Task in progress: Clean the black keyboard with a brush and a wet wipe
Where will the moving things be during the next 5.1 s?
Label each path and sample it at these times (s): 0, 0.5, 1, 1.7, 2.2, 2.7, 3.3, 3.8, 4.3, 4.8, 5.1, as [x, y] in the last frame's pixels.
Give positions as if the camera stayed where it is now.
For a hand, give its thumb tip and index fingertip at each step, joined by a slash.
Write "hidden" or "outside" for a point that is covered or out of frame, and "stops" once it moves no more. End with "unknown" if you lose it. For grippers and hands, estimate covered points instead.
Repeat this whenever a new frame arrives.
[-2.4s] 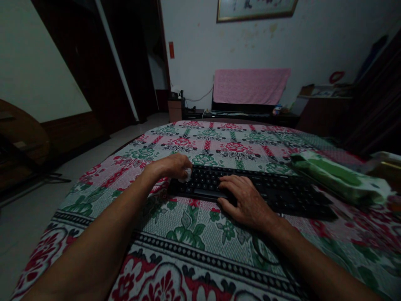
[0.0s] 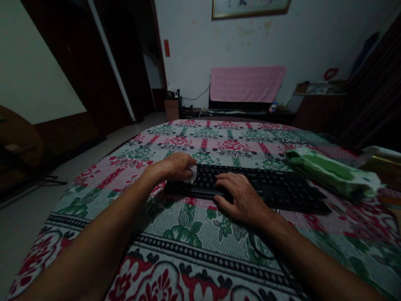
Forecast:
white wet wipe: [192, 173] [191, 176] [195, 175] [190, 175] [190, 176] [194, 178] [195, 177] [201, 178] [197, 179] [190, 178] [198, 181]
left hand: [187, 173]/[189, 174] [186, 176]/[195, 178] [190, 175]/[200, 176] [184, 179]/[189, 180] [185, 179]/[190, 181] [187, 180]/[193, 183] [190, 179]/[195, 179] [195, 179]/[202, 181] [193, 180]/[199, 183] [184, 180]/[191, 183] [191, 181]/[200, 186]
right hand: [217, 197]/[216, 187] [218, 197]/[216, 188] [218, 197]/[215, 187] [223, 195]/[221, 179] [243, 205]/[238, 171] [247, 205]/[240, 171] [242, 200]/[239, 169] [240, 197]/[236, 171] [240, 197]/[236, 172] [233, 195]/[233, 173] [233, 195]/[232, 173]

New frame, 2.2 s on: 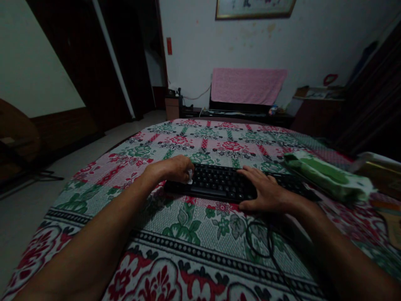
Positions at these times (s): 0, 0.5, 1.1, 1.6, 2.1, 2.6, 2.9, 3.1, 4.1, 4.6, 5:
white wet wipe: [190, 176] [194, 177] [195, 176] [201, 178] [197, 179] [190, 177] [198, 181] [190, 178] [184, 179] stops
left hand: [185, 178]/[189, 180] [187, 179]/[192, 182] [190, 178]/[195, 179] [195, 179]/[201, 180] [193, 180]/[198, 182] [184, 179]/[191, 182] [191, 180]/[199, 185] [185, 177]/[193, 183] [180, 181]/[186, 181] [176, 180]/[182, 179] [179, 179]/[182, 177]
right hand: [241, 205]/[237, 172] [244, 205]/[239, 172] [240, 201]/[238, 170] [238, 197]/[235, 172] [238, 198]/[235, 173] [232, 195]/[232, 174] stops

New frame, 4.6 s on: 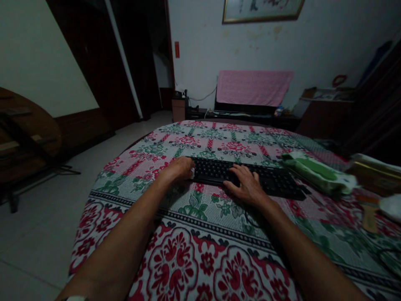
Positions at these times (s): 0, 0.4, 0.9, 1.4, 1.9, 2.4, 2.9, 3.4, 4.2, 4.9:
white wet wipe: [192, 172] [193, 171] [191, 171] [182, 168] [193, 170] [186, 167] [180, 167] [181, 165] [186, 171] [188, 172]
left hand: [187, 173]/[192, 173] [190, 173]/[192, 172] [186, 173]/[189, 172] [179, 170]/[182, 169] [188, 173]/[190, 171] [183, 169]/[185, 168] [176, 170]/[179, 169] [179, 170]/[181, 169] [182, 174]/[184, 174] [184, 177]/[186, 177]

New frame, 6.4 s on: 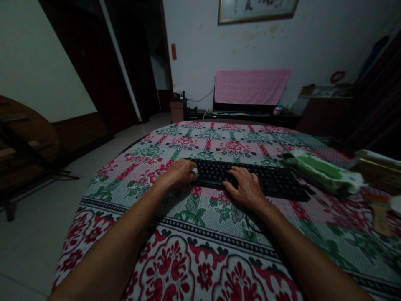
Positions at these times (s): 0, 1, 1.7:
white wet wipe: [194, 173] [205, 174] [211, 178]
left hand: [192, 175]/[194, 175] [202, 176]/[205, 176] [206, 178]/[210, 177]

